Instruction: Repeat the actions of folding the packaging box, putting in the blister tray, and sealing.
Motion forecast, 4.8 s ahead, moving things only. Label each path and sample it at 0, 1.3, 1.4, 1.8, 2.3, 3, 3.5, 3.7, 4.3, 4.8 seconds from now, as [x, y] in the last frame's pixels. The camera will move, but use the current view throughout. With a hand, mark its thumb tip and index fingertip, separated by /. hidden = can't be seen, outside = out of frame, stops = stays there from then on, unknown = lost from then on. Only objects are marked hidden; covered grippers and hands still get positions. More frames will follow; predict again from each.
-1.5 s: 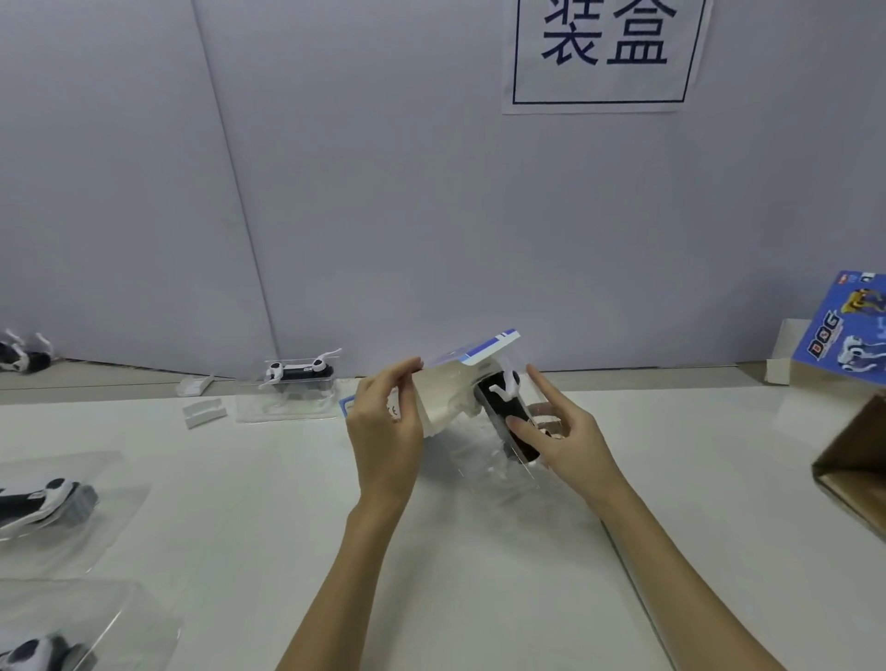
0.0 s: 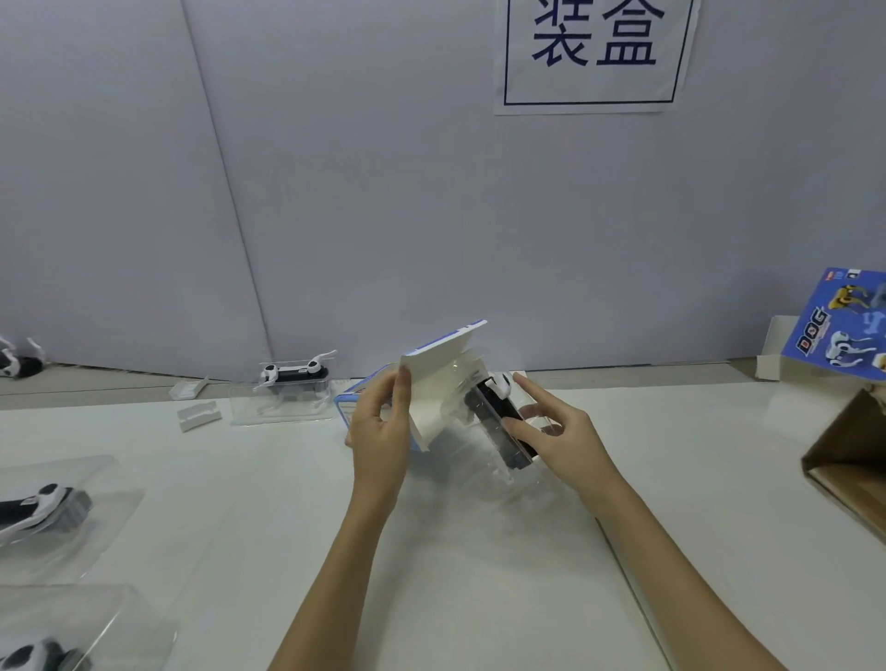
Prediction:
blue DOG toy box: [413, 390] [420, 391] [416, 387] [421, 370] [455, 405] [494, 405] [481, 439] [483, 452] [473, 456] [475, 455]
clear blister tray with robot dog: [496, 426] [497, 429] [498, 427] [503, 427] [496, 450] [492, 412] [477, 387] [477, 380] [468, 387] [470, 390]
left hand: [402, 368]/[424, 387] [410, 416]/[425, 390] [410, 415]/[426, 387] [428, 418]/[441, 388] [468, 420]/[478, 407] [470, 402]/[467, 373] [431, 362]/[417, 357] [465, 385]/[431, 350] [441, 373]/[444, 381] [442, 370]/[412, 334]
right hand: [506, 417]/[519, 369] [508, 419]/[522, 369] [510, 419]/[524, 367] [507, 426]/[522, 370] [553, 415]/[553, 383] [518, 392]/[534, 402] [518, 384]/[536, 340] [526, 388]/[538, 342] [523, 371]/[499, 370] [521, 373]/[521, 327]

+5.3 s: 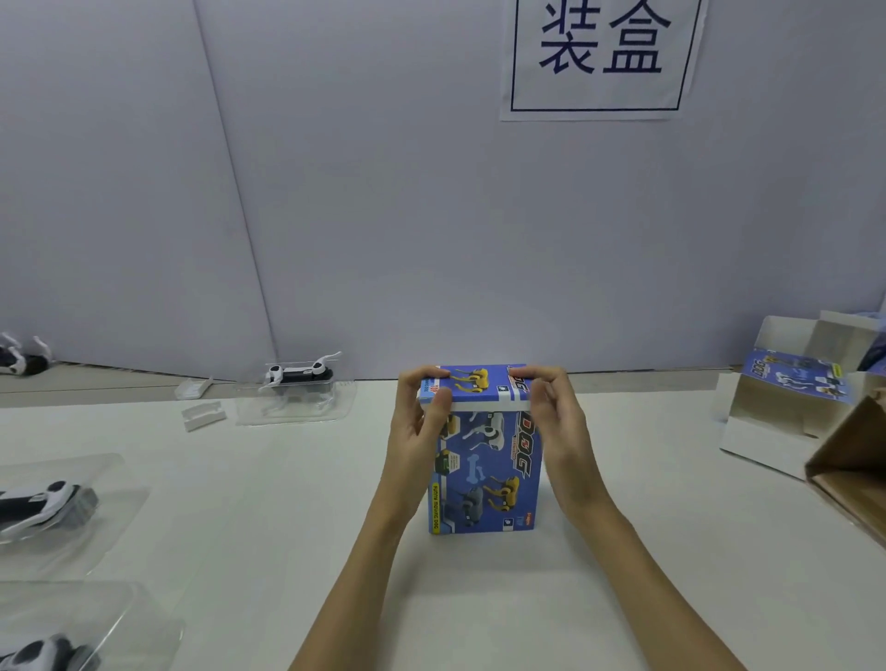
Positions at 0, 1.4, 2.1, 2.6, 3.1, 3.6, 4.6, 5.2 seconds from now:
blue DOG toy box: [480, 454] [450, 438] [438, 429] [433, 425] [428, 438] [428, 439] [415, 443] [416, 442]
left hand: [448, 382]/[445, 377] [544, 476]/[500, 368] [523, 445]/[488, 373] [513, 448]/[487, 375] [518, 443]/[492, 393] [521, 442]/[497, 395] [492, 418]/[460, 361] [498, 417]/[475, 374]
right hand: [531, 379]/[517, 376] [520, 396]/[517, 356] [514, 396]/[498, 362] [509, 402]/[493, 364] [509, 402]/[488, 369] [516, 405]/[495, 375] [489, 409]/[489, 364] [499, 404]/[488, 372]

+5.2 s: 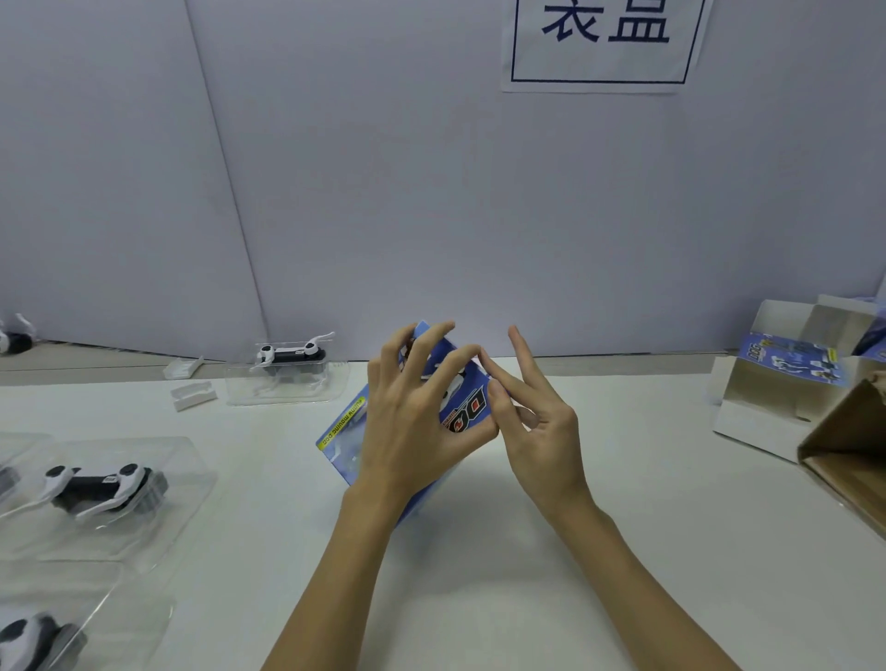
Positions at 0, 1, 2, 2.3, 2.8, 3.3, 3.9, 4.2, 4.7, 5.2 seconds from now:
blue DOG toy box: [410, 422] [431, 405] [474, 382] [462, 385] [471, 421] [868, 289] hidden hidden hidden hidden
clear blister tray with robot dog: hidden hidden [473, 376] [464, 378] [474, 414] [860, 282] hidden hidden hidden hidden
blue DOG toy box: [778, 386] [778, 386] [778, 386] [778, 386] [778, 386] [778, 386] [778, 386] [779, 378] [641, 371] [494, 376]
left hand: [494, 397]/[470, 354] [373, 344]/[393, 349] [423, 362]/[430, 365] [425, 377]/[416, 362] [445, 396]/[432, 373] [418, 394]/[442, 415] [467, 452]/[472, 452] [470, 445]/[471, 447] [468, 448]/[471, 427] [468, 450]/[450, 362]
right hand: [495, 384]/[484, 352] [463, 402]/[475, 362] [529, 376]/[534, 349] [535, 368]/[518, 362] [531, 395]/[531, 401] [767, 329]/[758, 333] [662, 402]/[683, 379] [685, 406]/[699, 390] [571, 395]/[578, 374] [539, 396]/[539, 367]

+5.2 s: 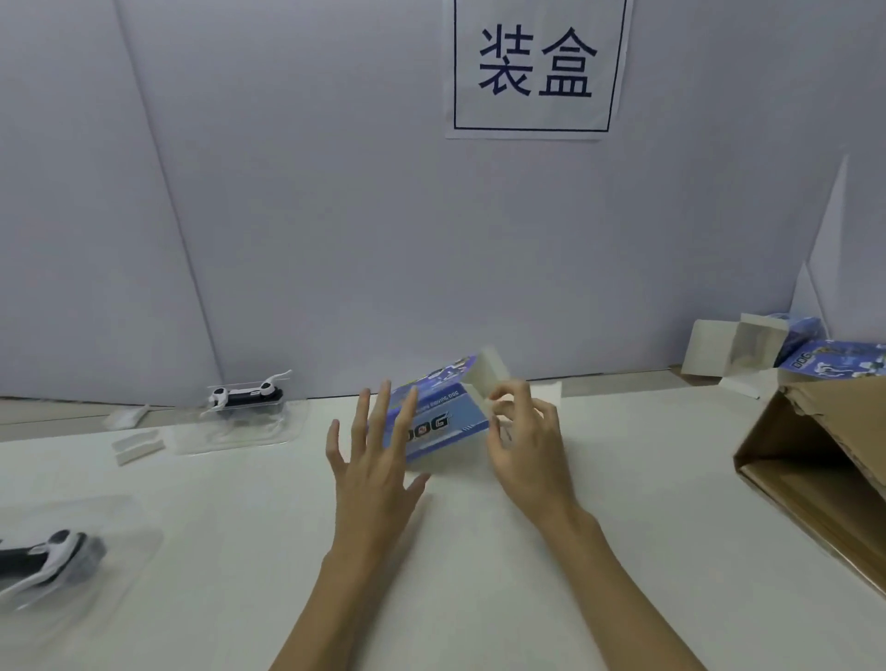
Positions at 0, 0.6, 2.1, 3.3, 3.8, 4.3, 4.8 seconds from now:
blue DOG toy box: [443, 412] [439, 435] [438, 480] [442, 482] [441, 482] [441, 478] [430, 476]
left hand: [430, 484]/[407, 396] [422, 433]/[390, 421] [438, 411]/[416, 410] [444, 412]/[387, 371] [444, 412]/[402, 395] [450, 439]/[405, 399] [437, 419]/[386, 374]
right hand: [495, 425]/[493, 397] [525, 398]/[517, 397] [489, 390]/[476, 395] [490, 383]/[491, 355] [490, 387]/[482, 380] [521, 383]/[481, 387] [496, 394]/[495, 366]

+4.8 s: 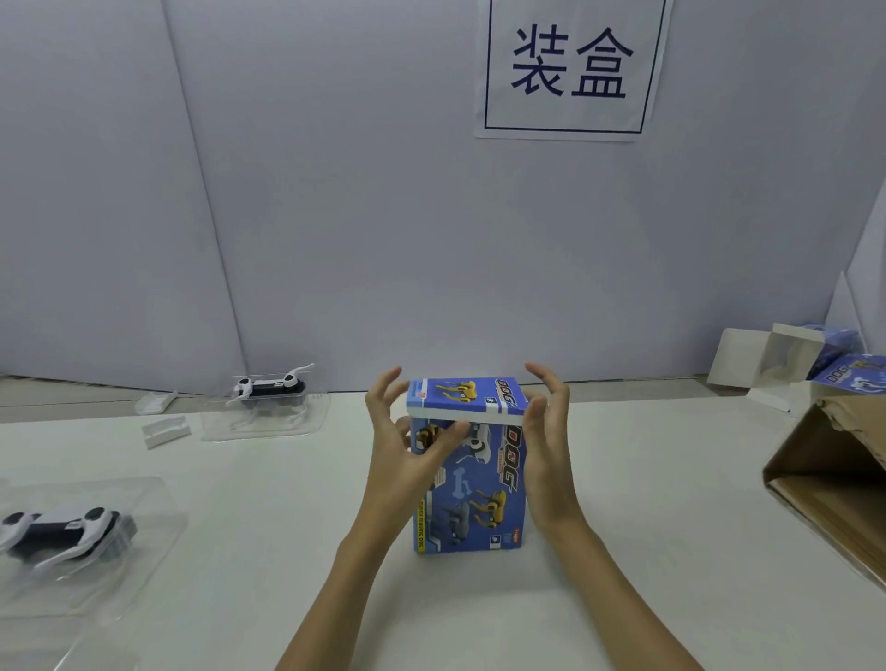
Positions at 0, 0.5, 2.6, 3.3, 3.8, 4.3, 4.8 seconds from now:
blue DOG toy box: [468, 470] [464, 472] [360, 443] [375, 411] [367, 403] stops
clear blister tray with robot dog: [62, 541] [62, 541] [368, 348] [484, 400] [475, 423] [493, 401] [444, 441]
left hand: [462, 417]/[411, 370] [420, 388]/[411, 375] [445, 470]/[417, 450] [343, 412]/[338, 384] [314, 409]/[334, 394] [345, 420]/[350, 367] [356, 422]/[368, 365]
right hand: [524, 394]/[521, 366] [518, 399]/[508, 360] [393, 365]/[412, 349] [488, 436]/[477, 414] [478, 448]/[460, 416] [497, 439]/[487, 417] [450, 459]/[449, 419]

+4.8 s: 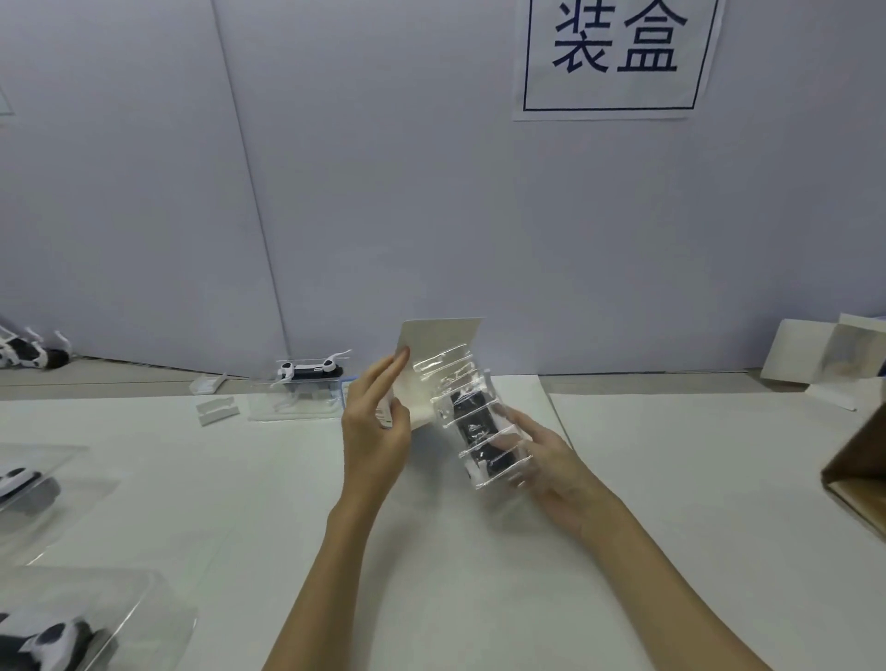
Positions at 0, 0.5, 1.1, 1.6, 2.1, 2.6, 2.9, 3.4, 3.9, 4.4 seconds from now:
blue DOG toy box: [408, 387] [417, 388] [422, 390] [423, 395] [418, 405] [447, 402] [451, 397] [475, 407] [515, 402] [517, 447]
clear blister tray with robot dog: [479, 426] [493, 419] [502, 420] [495, 430] [494, 451] [493, 449] [493, 439] [473, 418] [515, 401] [506, 379]
left hand: [392, 406]/[404, 351] [401, 410]/[416, 355] [409, 417]/[423, 359] [419, 419]/[436, 366] [436, 418]/[453, 383] [469, 406]/[476, 386] [522, 459]/[482, 374] [451, 401]/[449, 363] [511, 419]/[485, 368] [503, 398]/[465, 350]
right hand: [484, 445]/[483, 407] [503, 429]/[517, 374] [516, 433]/[515, 381] [507, 441]/[500, 391] [516, 456]/[493, 417] [552, 440]/[552, 393] [530, 448]/[525, 407] [504, 422]/[508, 391] [555, 383]/[583, 377] [539, 380]/[555, 345]

